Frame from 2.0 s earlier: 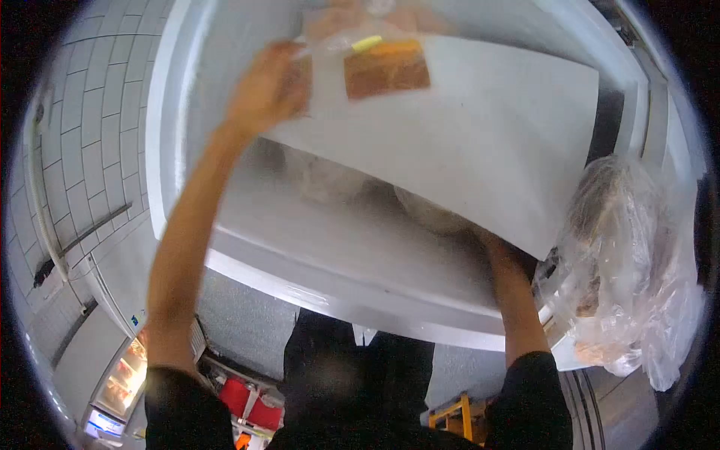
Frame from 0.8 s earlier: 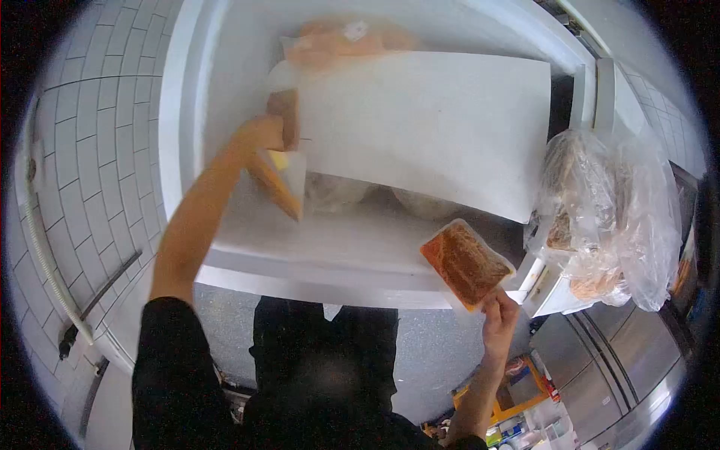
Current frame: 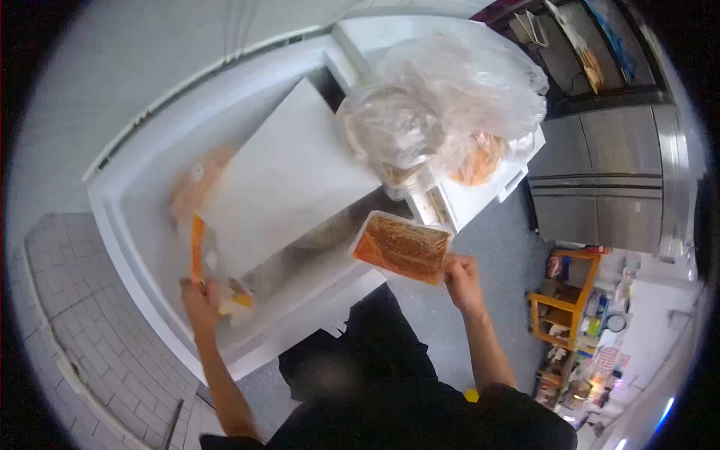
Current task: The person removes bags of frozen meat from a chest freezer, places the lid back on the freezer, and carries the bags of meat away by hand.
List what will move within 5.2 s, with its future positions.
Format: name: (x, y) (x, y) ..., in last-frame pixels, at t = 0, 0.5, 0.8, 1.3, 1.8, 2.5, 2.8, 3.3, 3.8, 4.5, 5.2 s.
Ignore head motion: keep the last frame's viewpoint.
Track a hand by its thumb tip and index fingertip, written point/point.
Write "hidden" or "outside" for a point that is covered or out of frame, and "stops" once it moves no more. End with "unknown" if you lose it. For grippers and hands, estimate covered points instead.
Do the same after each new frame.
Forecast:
sealed meat packet with yellow label: (234, 297) (507, 237) (540, 210) (558, 175) (545, 139) (527, 79) hidden hidden hidden hidden hidden
sealed brown-orange meat packet: (199, 247) (527, 174) (555, 155) (578, 158) (567, 138) hidden hidden hidden hidden hidden hidden
sealed red-orange meat packet: (402, 246) (522, 172) (519, 162) (537, 170) (577, 149) (547, 78) (528, 49) hidden hidden hidden hidden
large clear plastic bag of packets: (472, 84) (472, 84) (472, 84) (472, 84) (470, 77) (461, 70) (475, 76) (455, 68) stops
left hand: (209, 281)/(204, 291) (514, 195)/(511, 198) (549, 166)/(542, 169) (606, 110)/(605, 137) (521, 69)/(509, 63) (499, 42)/(497, 27) (518, 46)/(524, 33) (511, 157)/(511, 136) (319, 327)/(306, 320) (225, 358)/(215, 365) (223, 356)/(216, 360)
right hand: (447, 267)/(448, 281) (548, 178)/(546, 170) (534, 156)/(515, 147) (542, 182)/(521, 161) (576, 162)/(568, 144) (550, 95)/(555, 84) (528, 58)/(533, 46) (539, 120)/(536, 112) (476, 192)/(470, 186) (215, 282)/(205, 275) (208, 217)/(214, 214)

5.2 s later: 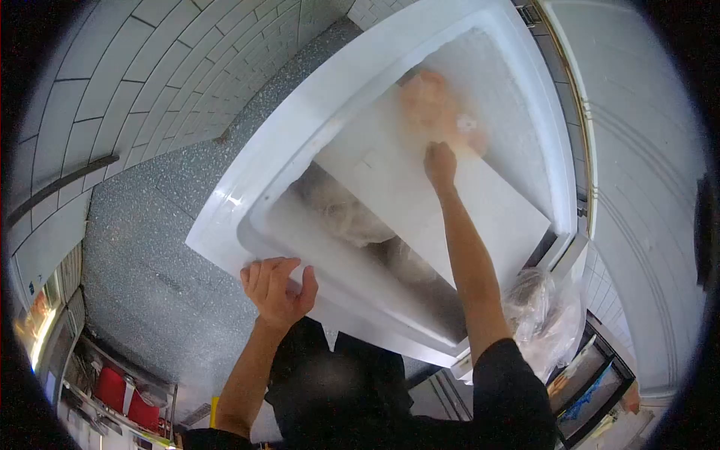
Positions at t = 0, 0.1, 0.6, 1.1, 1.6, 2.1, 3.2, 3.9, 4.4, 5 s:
yellowish plastic bag of orange packets: (439, 110) (441, 111) (446, 120) (473, 130) (487, 155) (520, 161) (409, 175) (394, 150) (384, 162) (335, 192)
small orange packet: hidden hidden hidden (432, 72) (432, 72) (432, 72) hidden (503, 113) (423, 151) hidden
left hand: (304, 267)/(295, 261) (306, 265)/(298, 259) (444, 119)/(425, 109) (480, 186)/(488, 182) (471, 209)/(474, 197) (331, 192)/(337, 178) (403, 213)/(408, 188) (400, 203)/(396, 167) (378, 218)/(382, 189) (313, 256)/(310, 253)
right hand: (430, 147)/(432, 152) (435, 149)/(436, 154) (446, 176)/(444, 178) (495, 189)/(487, 185) (513, 202)/(505, 208) (588, 205)/(578, 207) (443, 122)/(448, 122) (517, 138)/(512, 143) (441, 147)/(449, 139) (411, 95)/(420, 92)

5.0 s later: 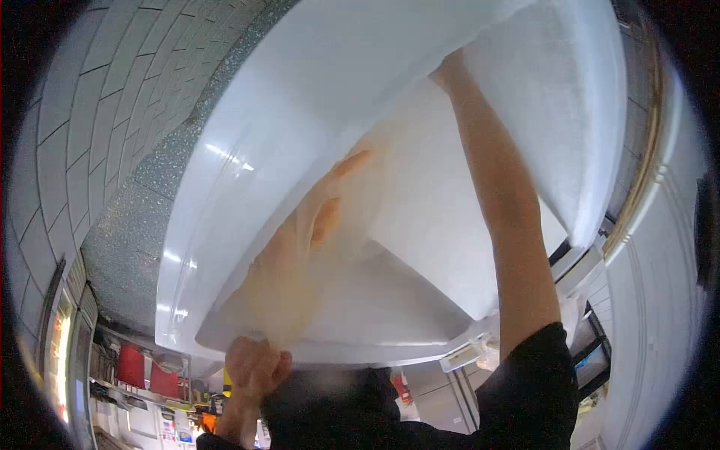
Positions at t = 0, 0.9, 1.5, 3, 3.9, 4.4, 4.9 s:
yellowish plastic bag of orange packets: (304, 242) (320, 260) (405, 301) (551, 354) stops
small orange packet: hidden (440, 151) (456, 393) hidden hidden hidden hidden
white divider board: (433, 197) (433, 197) (433, 197) (433, 197) (433, 197) (418, 179) (407, 163)
left hand: (281, 350)/(277, 355) (286, 356)/(278, 361) (336, 435)/(340, 441) (322, 404)/(319, 402) (294, 362)/(280, 370) stops
right hand: (415, 62)/(429, 56) (459, 139)/(449, 138) (478, 379)/(462, 374) (443, 415)/(444, 410) (385, 236)/(391, 203) (410, 96)/(439, 73) (410, 59)/(419, 57)

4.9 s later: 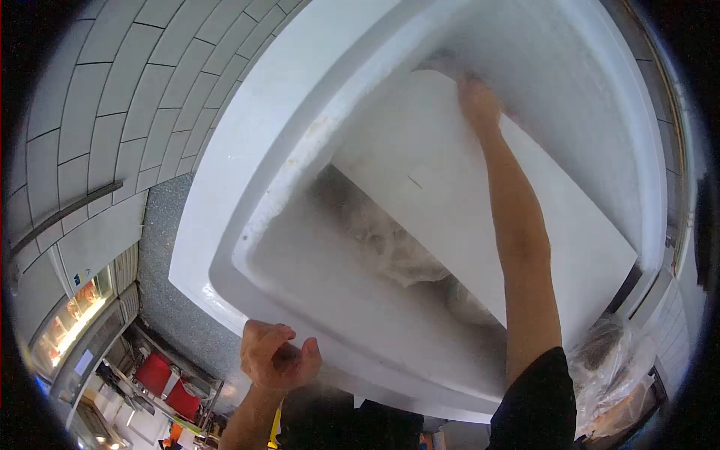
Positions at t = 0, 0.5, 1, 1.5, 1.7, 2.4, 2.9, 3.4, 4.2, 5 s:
white divider board: (472, 202) (476, 202) (482, 200) (473, 202) (474, 199) (490, 212) (490, 212) (516, 217) (529, 248) (512, 234)
left hand: (308, 341)/(285, 332) (313, 329)/(289, 327) (306, 327)/(284, 323) (307, 332)/(286, 326) (306, 334)/(288, 327) (301, 329)/(284, 326) (288, 318)/(273, 308) (298, 324)/(280, 310) (308, 328)/(293, 325) (319, 310)/(300, 298)
right hand: (459, 82)/(468, 84) (451, 79)/(470, 87) (457, 85)/(472, 82) (436, 68)/(445, 61) (430, 68)/(440, 61) (441, 228)/(448, 216) (525, 338)/(550, 311) (503, 310)/(512, 283) (497, 319)/(507, 284) (542, 231)/(560, 208)

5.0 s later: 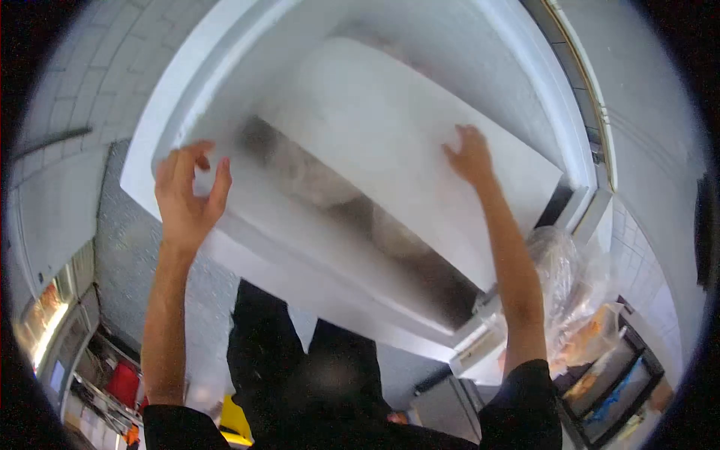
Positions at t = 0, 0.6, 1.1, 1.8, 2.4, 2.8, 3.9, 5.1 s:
white divider board: (416, 152) (413, 149) (397, 138) (407, 130) (405, 133) (398, 152) (382, 142) (397, 133)
left hand: (220, 154)/(207, 138) outside outside outside outside outside outside outside
right hand: (444, 145)/(460, 125) (461, 112)/(484, 108) (369, 38)/(377, 33) (345, 20)/(355, 14) (354, 22)/(365, 15) (355, 49)/(361, 41) (335, 31)/(346, 23) (341, 26)/(347, 27)

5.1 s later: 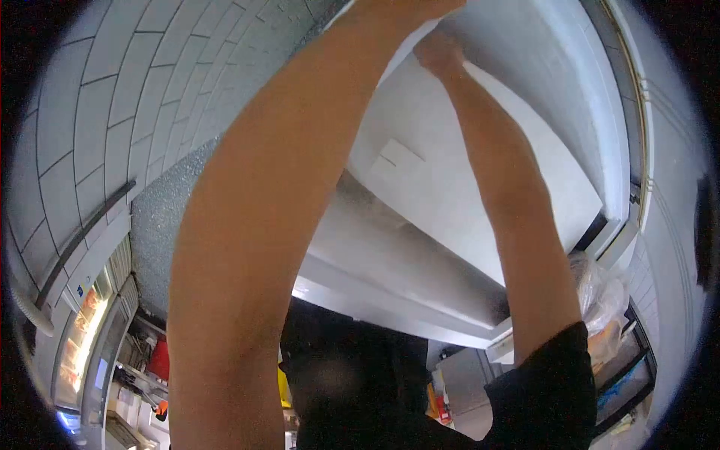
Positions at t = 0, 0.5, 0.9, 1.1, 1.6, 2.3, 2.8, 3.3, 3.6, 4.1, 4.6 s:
white divider board: (472, 169) (478, 184) (484, 199) (477, 198) (482, 215) (485, 235) (546, 215) (602, 390) (603, 427) outside outside

